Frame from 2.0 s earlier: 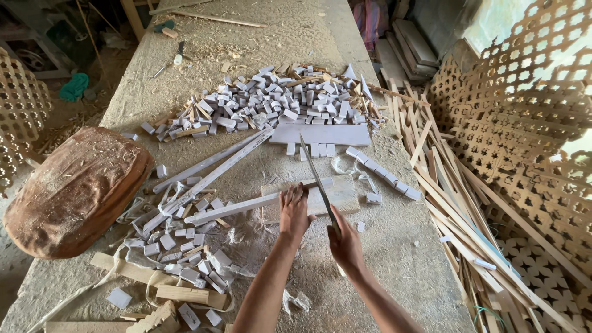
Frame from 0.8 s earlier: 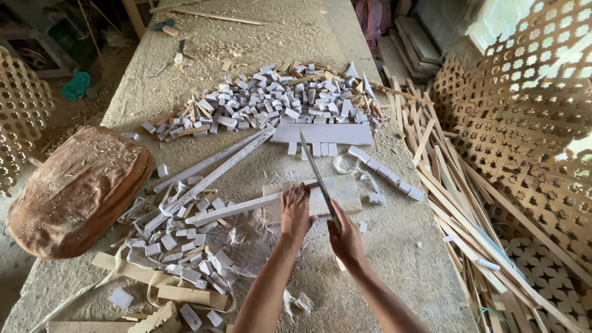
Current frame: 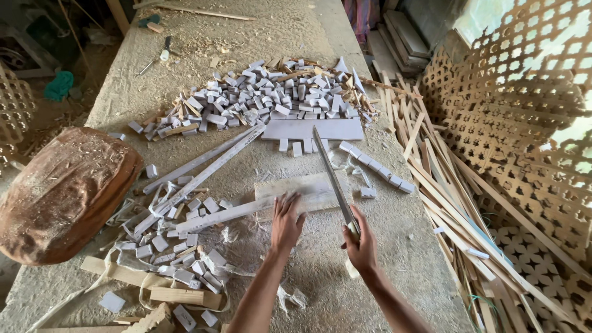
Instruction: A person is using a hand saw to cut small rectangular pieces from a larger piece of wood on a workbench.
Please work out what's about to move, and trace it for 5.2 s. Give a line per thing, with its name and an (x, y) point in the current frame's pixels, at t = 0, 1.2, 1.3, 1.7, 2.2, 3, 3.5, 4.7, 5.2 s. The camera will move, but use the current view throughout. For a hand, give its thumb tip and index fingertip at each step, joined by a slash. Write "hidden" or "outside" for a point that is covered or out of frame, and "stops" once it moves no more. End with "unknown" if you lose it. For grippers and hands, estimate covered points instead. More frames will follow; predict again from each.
hand saw: (340, 198) (315, 195) (315, 196) (314, 194) (314, 199) (318, 205) (315, 199) (318, 208) (322, 215)
left hand: (306, 213)/(301, 196) (297, 196)/(294, 185) stops
right hand: (345, 232)/(351, 210) (319, 224)/(323, 201) (319, 224)/(323, 201) (316, 221)/(321, 198) (316, 226)/(322, 206) (323, 236)/(328, 215) (318, 229)/(322, 206) (324, 239)/(329, 216) (329, 250)/(333, 226)

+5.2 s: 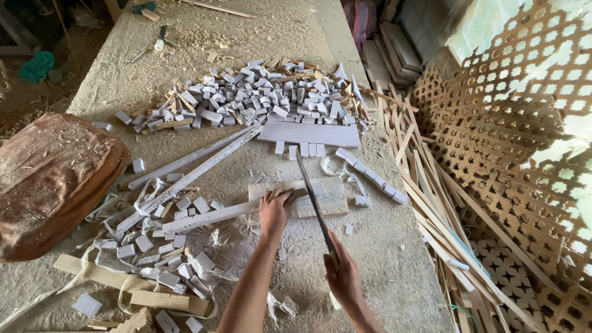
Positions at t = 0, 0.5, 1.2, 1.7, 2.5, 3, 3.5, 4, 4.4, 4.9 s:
hand saw: (322, 222) (316, 207) (311, 192) (318, 208) (318, 212) (321, 219) (318, 208) (313, 196) (318, 208) (323, 227)
right hand: (327, 258)/(332, 234) (317, 236)/(324, 213) (312, 220)/(316, 198) (319, 238)/(326, 216) (323, 245)/(329, 223) (326, 252)/(331, 229) (320, 238)/(327, 215) (315, 222)/(318, 199) (319, 236)/(326, 214) (327, 261)/(332, 238)

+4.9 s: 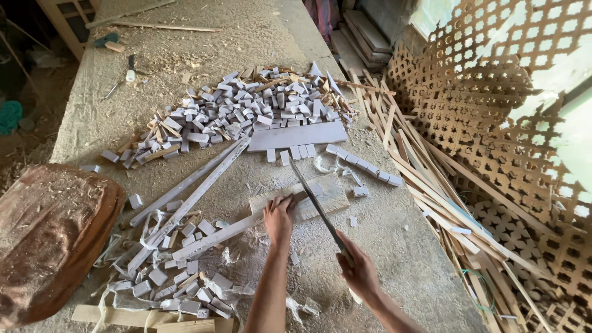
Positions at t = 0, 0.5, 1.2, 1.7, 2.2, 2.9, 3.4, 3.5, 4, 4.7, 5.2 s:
hand saw: (328, 225) (320, 210) (328, 213) (335, 227) (331, 222) (319, 206) (326, 216) (327, 218) (331, 224) (325, 215) (316, 204)
right hand: (338, 256)/(339, 234) (329, 237)/(330, 214) (335, 240)/(336, 217) (347, 260)/(345, 237) (341, 252)/(341, 228) (327, 231)/(324, 207) (335, 244)/(335, 220) (337, 248)/(338, 223) (343, 255)/(342, 230) (334, 243)/(334, 218) (326, 230)/(323, 206)

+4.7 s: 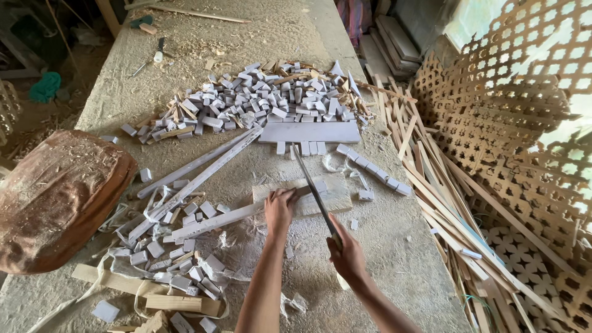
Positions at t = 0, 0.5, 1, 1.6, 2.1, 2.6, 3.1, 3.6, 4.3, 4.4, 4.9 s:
hand saw: (324, 211) (316, 198) (324, 212) (331, 228) (325, 213) (319, 201) (330, 224) (334, 230) (319, 201) (317, 198) (324, 212)
right hand: (329, 240)/(333, 215) (322, 225)/(322, 201) (328, 242)/(332, 219) (337, 260)/(340, 235) (331, 243)/(334, 219) (324, 230)/(325, 205) (336, 257)/(339, 232) (340, 266)/(343, 240) (325, 229)/(327, 204) (322, 227)/(324, 202) (331, 244)/(336, 220)

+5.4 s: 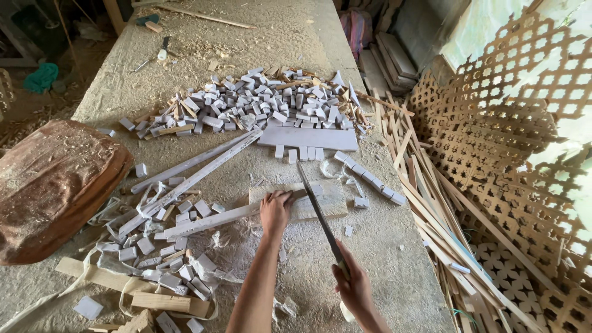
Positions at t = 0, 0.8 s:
hand saw: (329, 235) (315, 205)
right hand: (334, 269)/(340, 244) (317, 234)/(322, 210)

